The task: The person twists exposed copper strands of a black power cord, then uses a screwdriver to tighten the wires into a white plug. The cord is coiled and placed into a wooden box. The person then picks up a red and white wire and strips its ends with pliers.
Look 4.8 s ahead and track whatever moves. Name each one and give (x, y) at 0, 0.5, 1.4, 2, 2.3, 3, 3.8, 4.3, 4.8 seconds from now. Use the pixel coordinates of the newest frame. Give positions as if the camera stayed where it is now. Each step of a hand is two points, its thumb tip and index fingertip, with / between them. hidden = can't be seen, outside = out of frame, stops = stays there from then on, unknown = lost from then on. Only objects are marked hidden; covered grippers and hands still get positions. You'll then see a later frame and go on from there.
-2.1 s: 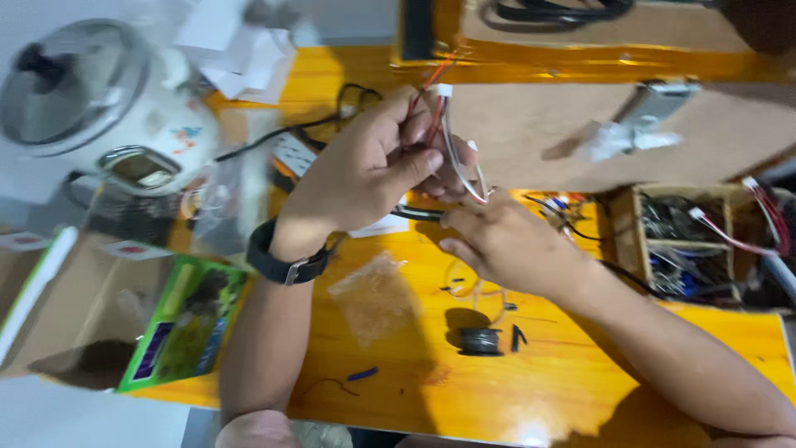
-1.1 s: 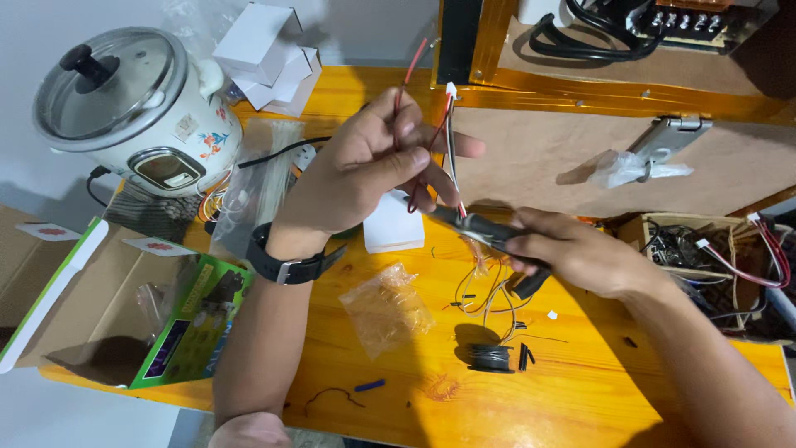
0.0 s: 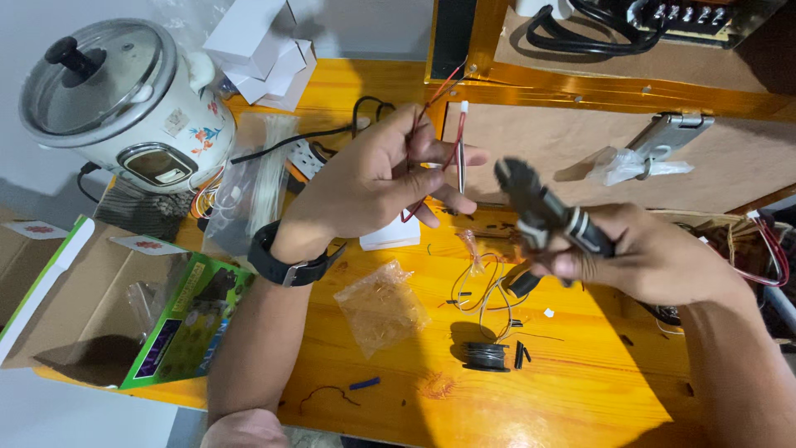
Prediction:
black and grey pliers: (547, 218) (524, 228) (543, 208) (583, 167) (589, 167) (596, 169) (567, 178) (545, 194) (534, 200)
thin red and black wire: (413, 149) (429, 169) (431, 168) (478, 191) (481, 194) (468, 195) (472, 194) (460, 196) (464, 200)
red and white cable with white connectors: (461, 156) (480, 177) (498, 174) (498, 255) stops
left hand: (431, 172)/(434, 150) (459, 197)/(442, 177) (458, 188)/(468, 125) (511, 211)/(486, 198) (525, 221)/(488, 203) (496, 192)/(493, 191) (508, 201)/(448, 190) (499, 199)/(446, 195) (504, 203)/(451, 197)
right hand: (555, 272)/(548, 269) (527, 276)/(520, 266) (536, 255)/(537, 254) (540, 216)/(548, 202) (543, 217)/(553, 197) (553, 216)/(560, 208) (569, 254)/(545, 230) (554, 259)/(540, 184) (549, 267)/(540, 153)

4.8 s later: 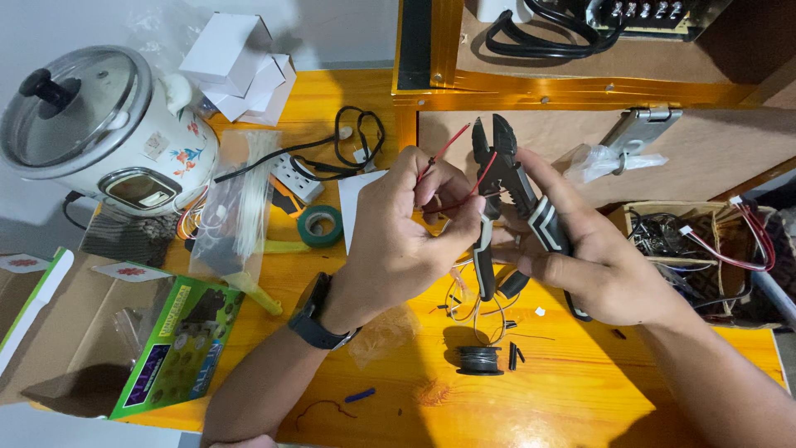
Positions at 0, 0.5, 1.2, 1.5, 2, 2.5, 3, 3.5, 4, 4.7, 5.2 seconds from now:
black and grey pliers: (512, 199) (512, 202) (506, 208) (507, 213) (556, 176) (551, 175) (530, 191) (527, 191) (518, 200) (512, 205) (507, 210)
thin red and black wire: (442, 204) (445, 205) (461, 189) (473, 194) (445, 167) (451, 177) (469, 193) (468, 182) (484, 191) (489, 199) (472, 209)
left hand: (481, 205)/(428, 202) (484, 203)/(432, 201) (500, 238)/(453, 205) (497, 244)/(463, 211) (493, 205)/(468, 159) (468, 208)/(437, 194) (484, 211)/(472, 179) (478, 194)/(467, 181) (491, 197)/(484, 187) (492, 195)/(487, 186) (496, 232)/(514, 210)
right hand: (531, 265)/(516, 152) (517, 261)/(511, 167) (519, 260)/(512, 187) (526, 286)/(535, 273) (538, 244)/(544, 235) (566, 251)/(541, 224) (550, 254)/(525, 183) (544, 249)/(529, 178) (539, 267)/(524, 157) (516, 256)/(512, 168) (524, 272)/(508, 204)

